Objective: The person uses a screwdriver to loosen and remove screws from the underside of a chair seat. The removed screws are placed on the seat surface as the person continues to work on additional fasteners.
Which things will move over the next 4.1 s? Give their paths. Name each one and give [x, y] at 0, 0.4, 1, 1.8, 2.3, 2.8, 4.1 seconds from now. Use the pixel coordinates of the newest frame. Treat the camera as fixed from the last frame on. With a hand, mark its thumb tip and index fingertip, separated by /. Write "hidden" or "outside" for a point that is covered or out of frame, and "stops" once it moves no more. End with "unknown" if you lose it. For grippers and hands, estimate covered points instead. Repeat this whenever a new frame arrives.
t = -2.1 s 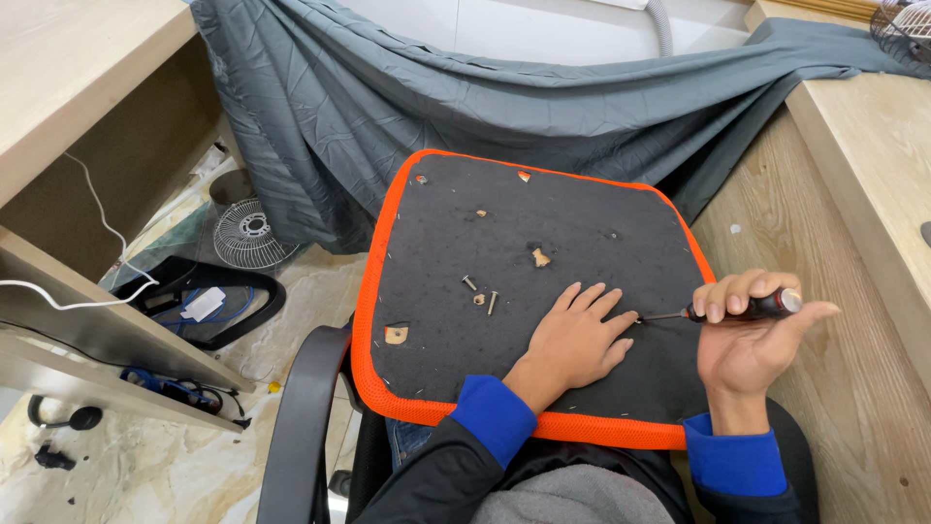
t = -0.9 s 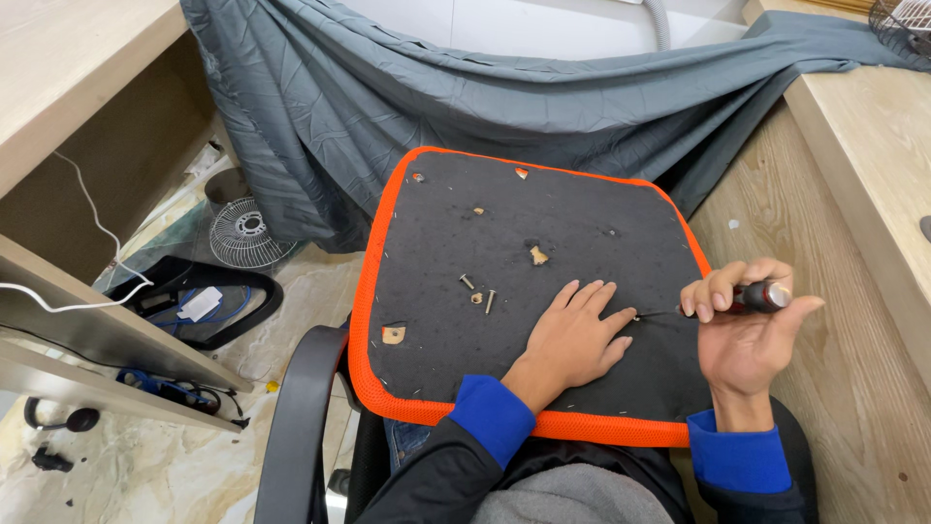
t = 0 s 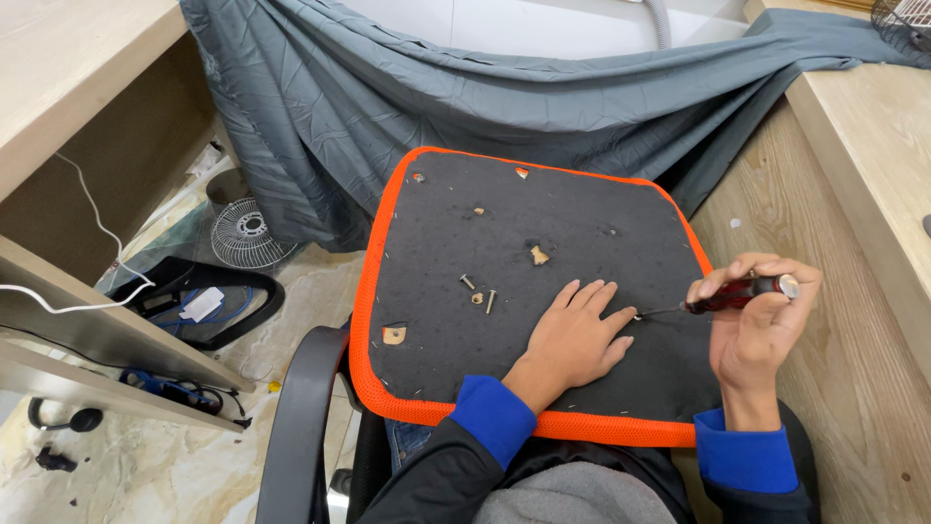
red and black screwdriver: [724, 297] [721, 283] stops
right hand: [768, 300]/[758, 277] [754, 265]/[775, 238] [741, 265]/[779, 233] [742, 267]/[771, 228] [733, 268]/[779, 233] [730, 270]/[771, 236] [741, 269]/[784, 233]

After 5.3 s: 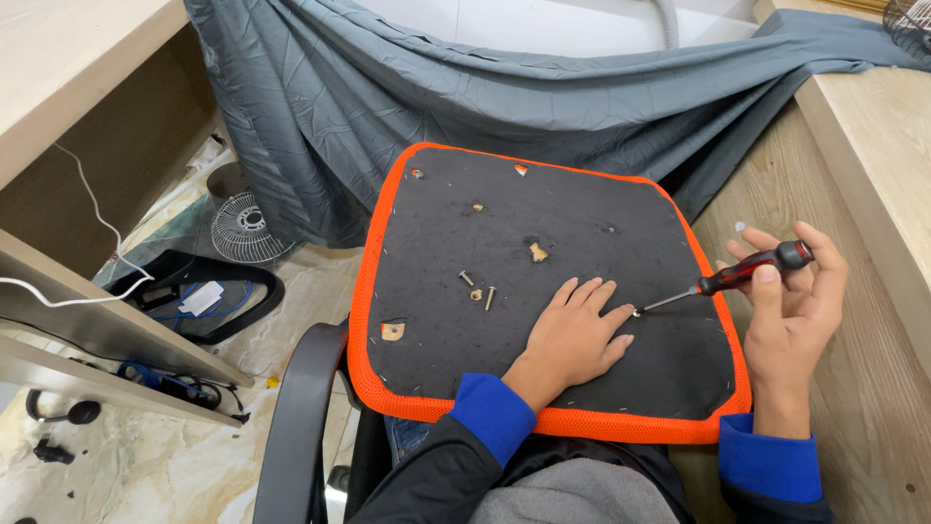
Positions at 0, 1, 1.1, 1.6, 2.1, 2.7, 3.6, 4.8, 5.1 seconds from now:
left hand: [627, 340]/[628, 306] [625, 345]/[629, 314] [627, 347]/[632, 316] [633, 355]/[640, 319] stops
right hand: [764, 265]/[799, 230] [748, 279]/[783, 233] [733, 275]/[774, 235] [743, 265]/[785, 232] [752, 265]/[792, 234] [765, 270]/[798, 231] [761, 271]/[788, 232] [769, 278]/[793, 235] [745, 272]/[780, 239]

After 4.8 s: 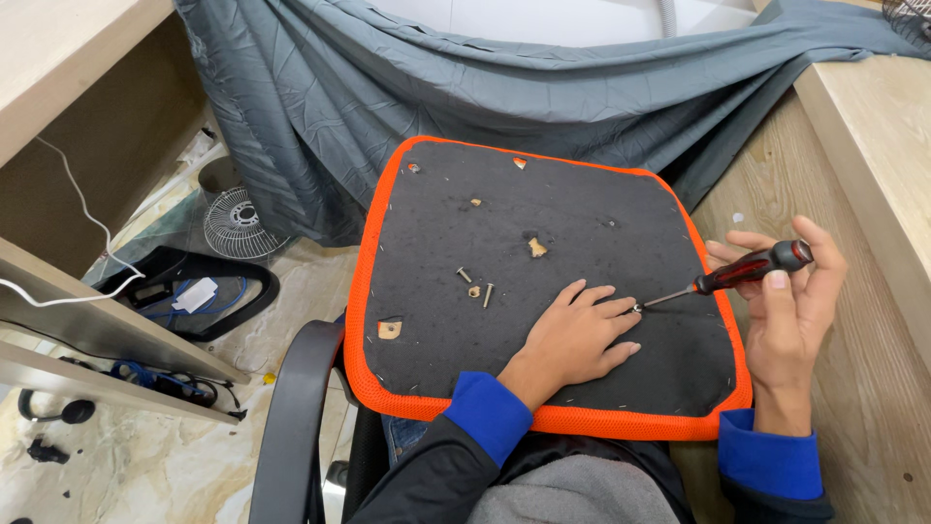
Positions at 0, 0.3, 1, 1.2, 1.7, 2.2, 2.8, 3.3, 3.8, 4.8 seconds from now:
red and black screwdriver: [730, 275] [724, 279] [724, 277] [725, 274] [728, 273] [729, 273] [732, 278] [743, 291] stops
right hand: [769, 274]/[794, 230] [745, 268]/[781, 234] [759, 266]/[784, 235] [761, 268]/[790, 233] [764, 268]/[797, 229] [769, 269]/[796, 227] [762, 263]/[799, 232] [825, 299]/[796, 259] [848, 314]/[776, 286] [848, 315]/[762, 297]

